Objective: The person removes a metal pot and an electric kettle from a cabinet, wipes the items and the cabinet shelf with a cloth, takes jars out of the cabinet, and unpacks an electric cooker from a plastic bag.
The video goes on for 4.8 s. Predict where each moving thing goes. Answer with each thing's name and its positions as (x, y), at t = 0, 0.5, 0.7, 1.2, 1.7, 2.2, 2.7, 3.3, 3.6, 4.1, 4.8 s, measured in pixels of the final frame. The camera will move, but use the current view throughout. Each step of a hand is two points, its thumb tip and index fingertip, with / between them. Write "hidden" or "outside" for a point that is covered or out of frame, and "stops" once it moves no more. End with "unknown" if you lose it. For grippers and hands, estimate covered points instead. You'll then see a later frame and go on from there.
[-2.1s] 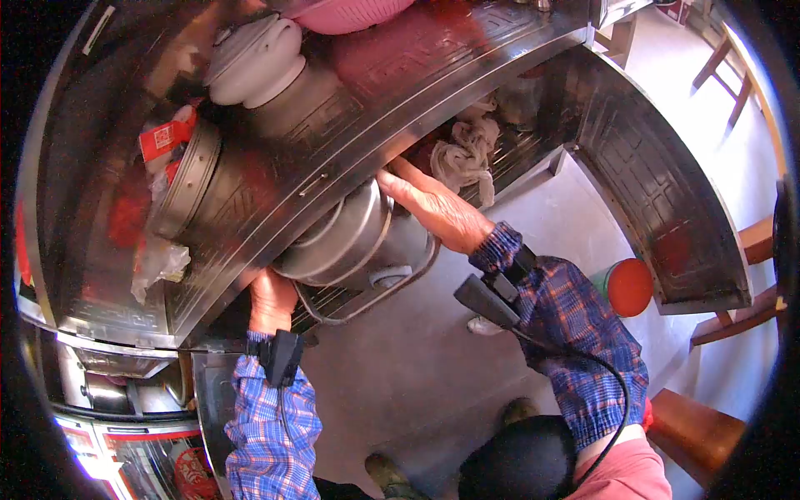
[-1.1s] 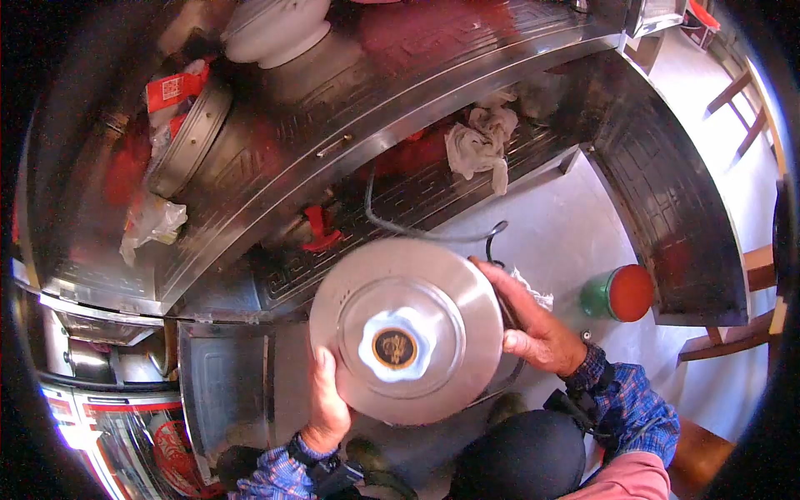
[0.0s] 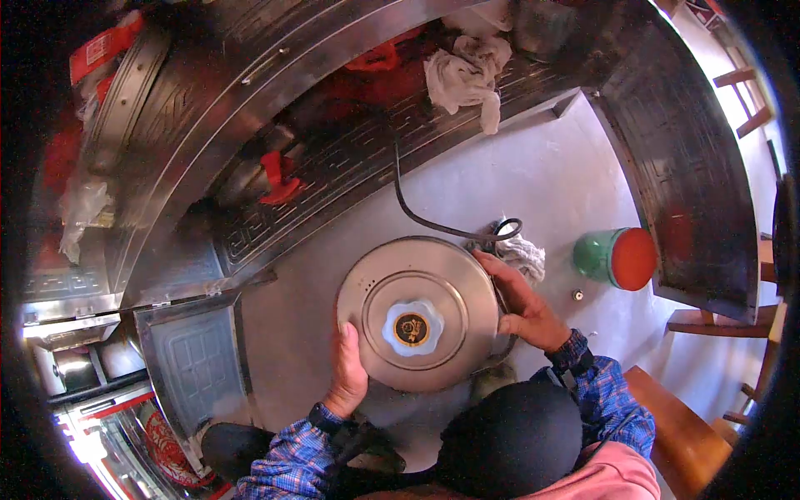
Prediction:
grey-white wiping cloth: (519, 255) (525, 259) (558, 247) (458, 328) (360, 301) (531, 322) (407, 262) (401, 264) (389, 298) (543, 337) (481, 332)
left hand: (337, 317)/(359, 297) (372, 259)/(380, 234) (371, 243)/(393, 225) (367, 248)/(388, 233) (343, 193)/(400, 228) (409, 239)/(418, 225) (400, 228)/(409, 223) (403, 221)/(412, 203) (373, 198)/(413, 202) (414, 237)/(430, 221) (407, 232)/(420, 224)
right hand: (503, 324)/(482, 262) (519, 259)/(513, 234) (576, 252)/(574, 219) (501, 329)/(470, 302) (350, 343)/(325, 311) (528, 342)/(500, 324) (408, 254)/(392, 216) (397, 261)/(396, 229) (360, 316)/(346, 282) (538, 348)/(527, 324) (489, 338)/(499, 313)

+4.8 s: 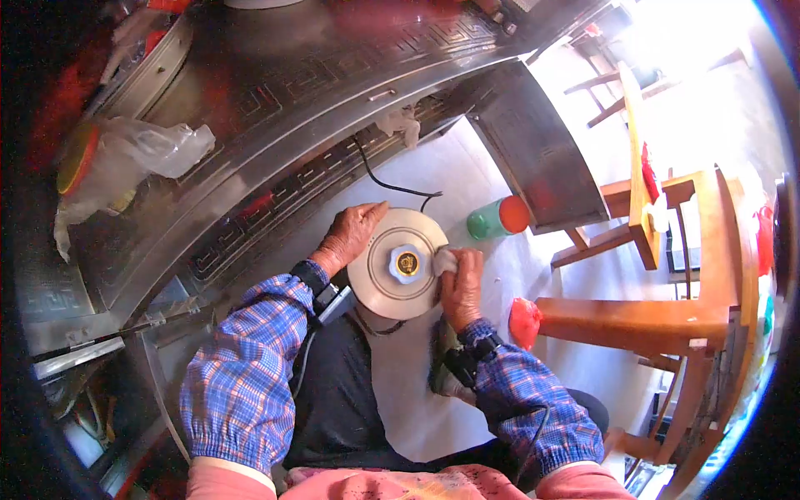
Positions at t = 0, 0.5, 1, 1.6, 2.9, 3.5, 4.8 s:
steel lid with pale blue knob: (401, 262) (401, 262) (401, 262) (401, 262) (401, 262) (409, 264) (334, 253)
grey-white wiping cloth: (446, 261) (443, 273) (413, 217) (401, 257) (453, 242) (445, 266) (465, 269)
left hand: (384, 210)/(384, 207) (376, 215)/(386, 206) (370, 208)/(374, 202) (372, 213)/(383, 200) (415, 279)/(420, 243) (426, 269)/(426, 248) (340, 253)/(323, 222)
right hand: (447, 270)/(452, 248) (442, 284)/(441, 260) (423, 226)/(411, 205) (375, 301)/(361, 289) (454, 245)/(448, 235) (435, 270)/(430, 258) (458, 272)/(457, 251)

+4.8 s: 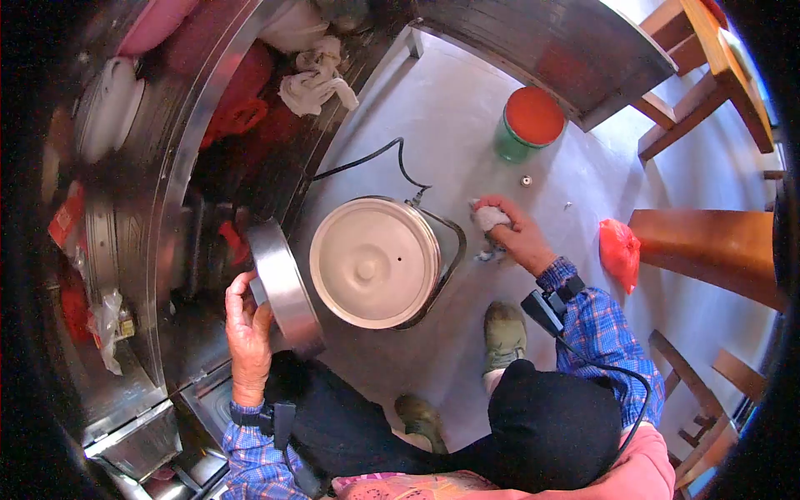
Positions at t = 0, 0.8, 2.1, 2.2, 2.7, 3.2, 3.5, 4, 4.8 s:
steel lid with pale blue knob: (284, 289) (273, 304) (271, 306) (275, 305) (323, 283) (367, 266) stops
cream ceramic inner lid: (371, 264) (362, 266) (350, 280) (345, 273) (358, 268) hidden hidden hidden hidden
grey-white wiping cloth: (489, 225) (494, 249) stops
left hand: (270, 296)/(251, 270) (253, 314)/(237, 294) (245, 325)/(228, 303) (249, 325)/(230, 303) (320, 307)/(292, 265) (385, 288)/(372, 241) (383, 294)/(363, 241) (303, 252)/(307, 232) (256, 220)/(252, 209)
right hand: (484, 229)/(476, 200) (363, 273)/(355, 262) (369, 280)/(361, 275) (364, 278)/(358, 271) (421, 211)/(406, 200) (469, 189)/(460, 180) (452, 204)/(445, 196) (400, 249)/(390, 198) (370, 307)/(323, 272)

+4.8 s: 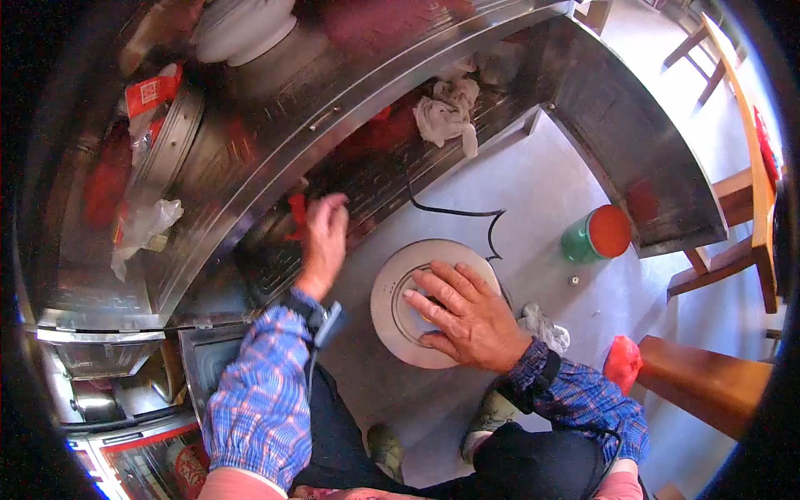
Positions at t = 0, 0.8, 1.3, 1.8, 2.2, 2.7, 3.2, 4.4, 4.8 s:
steel electric cooker pot with handle and cord: (436, 304) (436, 304) (436, 304) (445, 305) (469, 317) (585, 355) (629, 334) (616, 323) (616, 323)
steel lid with pale blue knob: (434, 304) (434, 304) (434, 304) (436, 305) (461, 317) (589, 359) (639, 342) (645, 339) (645, 339)
grey-white wiping cloth: (544, 329) (544, 329) (544, 329) (547, 327) (534, 347) (627, 375) (623, 403) (518, 380) (525, 373)
red T-shaped dish clamp: (298, 217) (298, 217) (298, 217) (298, 217) (298, 217) (298, 217) (298, 217) (425, 241) (496, 331)
left hand: (344, 211)/(343, 198) (327, 145)/(322, 136) (343, 169)/(333, 168) (380, 268)/(389, 266) (403, 280)/(415, 281) (556, 306)/(561, 304) (597, 310)/(602, 301) (423, 250)/(430, 240) (488, 278)/(494, 260)
right hand: (433, 337)/(414, 293) (536, 311)/(534, 302) (544, 310)/(542, 299) (541, 331)/(543, 309) (522, 338)/(521, 315) (603, 373)/(607, 354) (612, 400)/(619, 387) (521, 387)/(523, 360) (528, 386)/(531, 363)

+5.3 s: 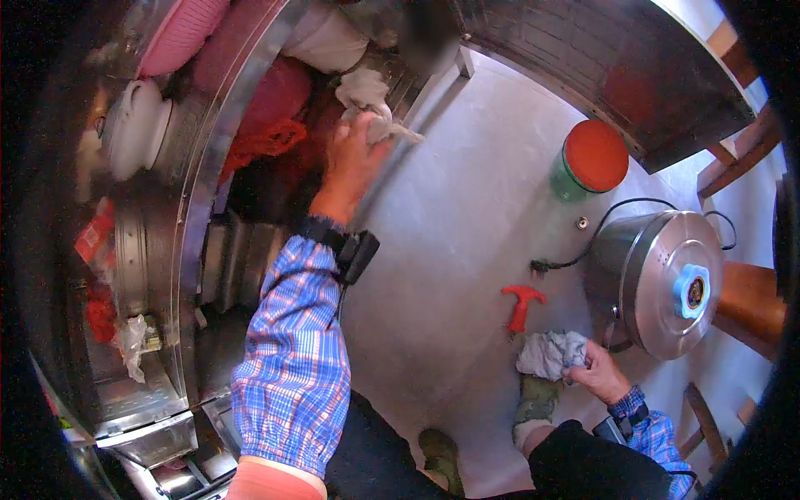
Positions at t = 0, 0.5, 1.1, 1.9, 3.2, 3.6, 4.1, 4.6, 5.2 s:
grey-white wiping cloth: (551, 355) (549, 352) (537, 360) (377, 91) (332, 140) (328, 150) (337, 139) (366, 101) (369, 103)
crumpled beige rag: (370, 107) (384, 185) (513, 231) (476, 268) stops
electric cooker in a red plastic bag: (268, 115) (268, 115) (268, 115) (268, 115) (268, 115) (268, 115) (268, 115) (276, 100) (268, 115)
left hand: (381, 141)/(369, 113) (395, 212)/(385, 188) (505, 284)/(521, 255) (297, 293)/(269, 275) (221, 290)/(203, 291) (218, 303)/(199, 291) (239, 216)/(226, 211) (264, 124)/(243, 103) (247, 164)/(226, 147)
right hand: (565, 371)/(561, 339) (561, 366)/(559, 335) (548, 382)/(540, 352) (358, 131)/(350, 104) (337, 150)/(322, 134) (345, 137)/(334, 116) (341, 159)/(326, 143) (371, 120)/(362, 100) (370, 121)/(362, 101)

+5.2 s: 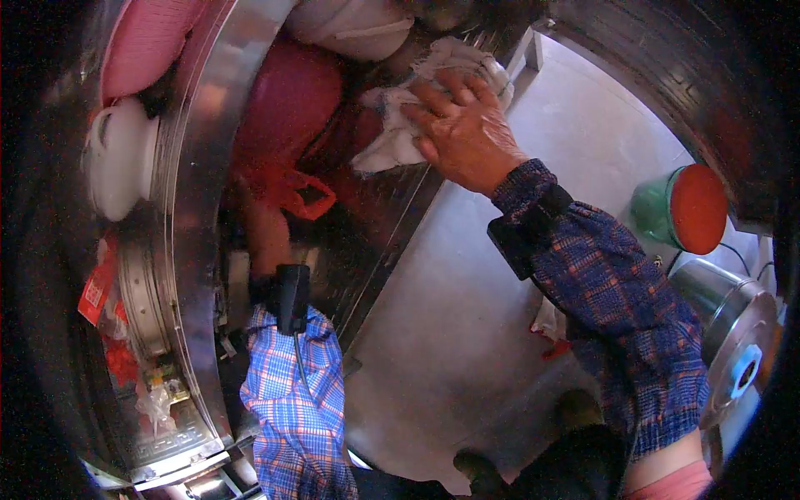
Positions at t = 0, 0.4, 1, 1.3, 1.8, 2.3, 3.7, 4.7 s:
grey-white wiping cloth: (422, 106) (422, 103) (422, 102) (419, 104) (432, 89) (432, 95) (461, 116) (493, 84)
electric cooker in a red plastic bag: (286, 122) (285, 124) (303, 138) (304, 145) (307, 166) (307, 227) (467, 383) (449, 378)
left hand: (266, 181)/(238, 162) (264, 182)/(250, 163) (245, 236)/(238, 223) (246, 229)/(254, 213) (287, 257)/(306, 261) (322, 331)/(331, 321) (408, 448)/(412, 423) (427, 439)/(421, 411)
right hand: (424, 132)/(412, 104) (424, 130)/(410, 102) (418, 134)/(406, 102) (423, 132)/(406, 102) (425, 135)/(408, 100) (419, 136)/(407, 104) (475, 93)/(457, 88) (510, 96)/(487, 91)

